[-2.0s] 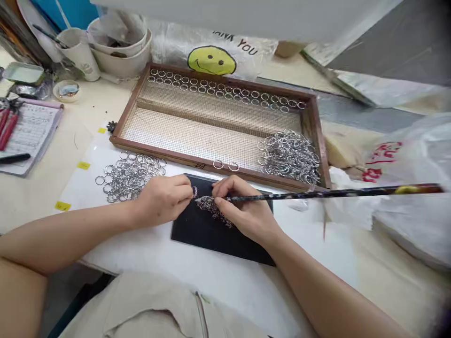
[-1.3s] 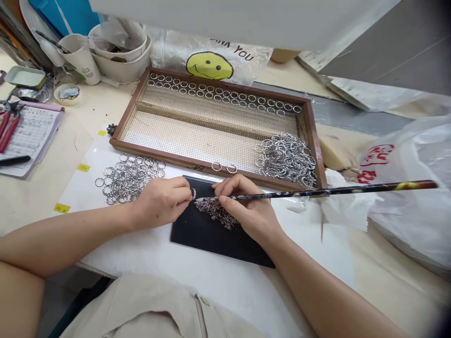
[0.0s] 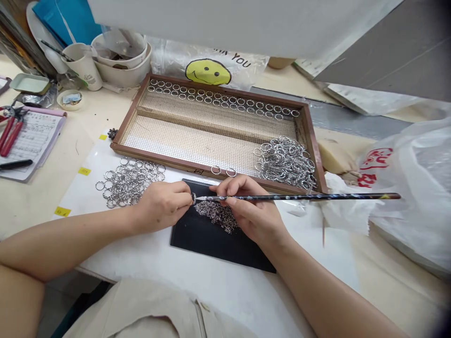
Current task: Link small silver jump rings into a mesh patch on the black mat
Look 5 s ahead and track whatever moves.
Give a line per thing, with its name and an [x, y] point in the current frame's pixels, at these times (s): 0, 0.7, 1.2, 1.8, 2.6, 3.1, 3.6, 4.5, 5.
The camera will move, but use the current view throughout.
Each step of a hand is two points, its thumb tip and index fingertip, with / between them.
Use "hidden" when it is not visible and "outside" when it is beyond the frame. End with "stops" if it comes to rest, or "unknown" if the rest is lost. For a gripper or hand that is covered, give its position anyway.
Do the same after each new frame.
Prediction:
long patterned picker pencil: [299, 197] [301, 198] [309, 197] [307, 197] [314, 196] [311, 200] [326, 210] [326, 221] [326, 222]
right hand: [225, 197]/[232, 197] [225, 197]/[232, 197] [228, 196]/[234, 198] [226, 196]/[233, 198] [217, 203]/[225, 206] [215, 205]/[221, 208] [228, 201]/[235, 204] [225, 202]/[232, 207] [226, 202]/[234, 208]

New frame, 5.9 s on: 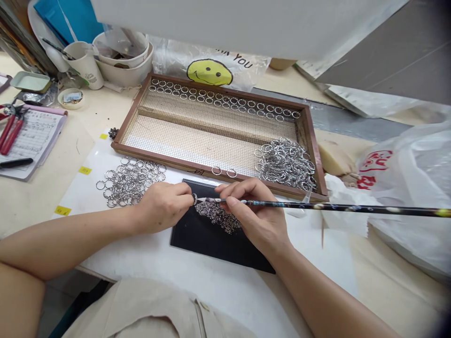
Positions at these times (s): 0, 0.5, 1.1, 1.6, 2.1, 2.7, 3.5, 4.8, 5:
long patterned picker pencil: [326, 207] [326, 209] [325, 205] [326, 206] [325, 195] [315, 199] [313, 190] [326, 208] [326, 207]
right hand: [226, 196]/[232, 202] [226, 198]/[233, 205] [227, 196]/[234, 204] [228, 195]/[234, 204] [221, 198]/[231, 203] [216, 203]/[224, 208] [226, 194]/[234, 199] [228, 195]/[235, 203] [226, 195]/[233, 203]

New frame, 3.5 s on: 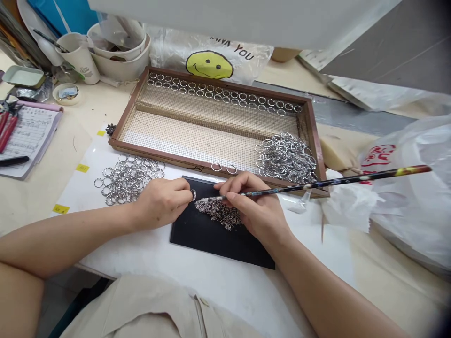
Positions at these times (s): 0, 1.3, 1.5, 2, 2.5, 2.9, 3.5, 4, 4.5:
long patterned picker pencil: [314, 185] [328, 204] [328, 203] [328, 205] [330, 208] [329, 209] [333, 191] [321, 195] [316, 195]
right hand: [226, 191]/[234, 196] [228, 191]/[234, 199] [226, 191]/[233, 199] [225, 193]/[232, 202] [225, 194]/[232, 201] [225, 194]/[233, 201] [229, 188]/[240, 194] [219, 197]/[229, 202] [215, 199]/[224, 204]

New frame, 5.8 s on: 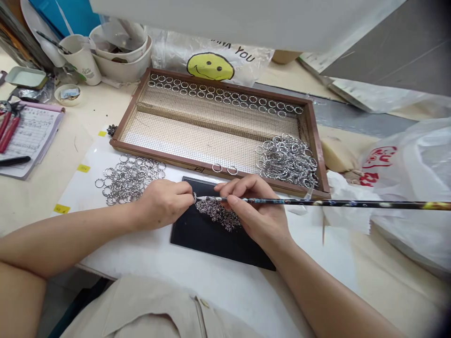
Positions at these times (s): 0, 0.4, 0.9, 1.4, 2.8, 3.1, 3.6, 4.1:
long patterned picker pencil: [326, 203] [326, 205] [328, 208] [317, 194] [291, 181] [291, 181] [324, 190] [333, 201]
right hand: [227, 195]/[236, 200] [225, 196]/[236, 201] [228, 197]/[238, 202] [218, 199]/[228, 203] [228, 182]/[237, 191] [229, 182]/[239, 191] [223, 187]/[234, 195] [225, 191]/[235, 195]

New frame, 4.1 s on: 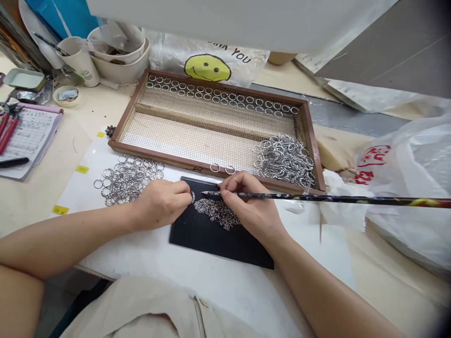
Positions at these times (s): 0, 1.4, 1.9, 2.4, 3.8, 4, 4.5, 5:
long patterned picker pencil: [327, 199] [322, 206] [323, 210] [323, 209] [324, 208] [324, 208] [312, 193] [313, 195]
right hand: [223, 190]/[232, 194] [226, 195]/[236, 199] [224, 195]/[236, 201] [224, 195]/[235, 202] [224, 195]/[234, 202] [226, 196]/[237, 203] [216, 199]/[226, 204] [215, 198]/[226, 204]

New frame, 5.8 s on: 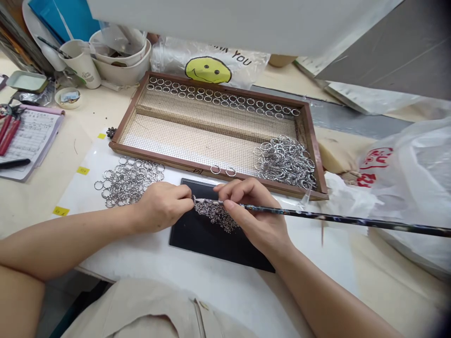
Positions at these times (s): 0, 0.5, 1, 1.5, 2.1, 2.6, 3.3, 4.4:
long patterned picker pencil: [326, 217] [326, 218] [326, 219] [330, 202] [335, 187] [334, 191] [324, 206] [325, 209]
right hand: [225, 199]/[235, 207] [224, 199]/[235, 206] [225, 199]/[236, 207] [231, 191]/[241, 197] [232, 194]/[243, 199] [231, 193]/[243, 198] [225, 196]/[237, 203] [224, 197]/[236, 204]

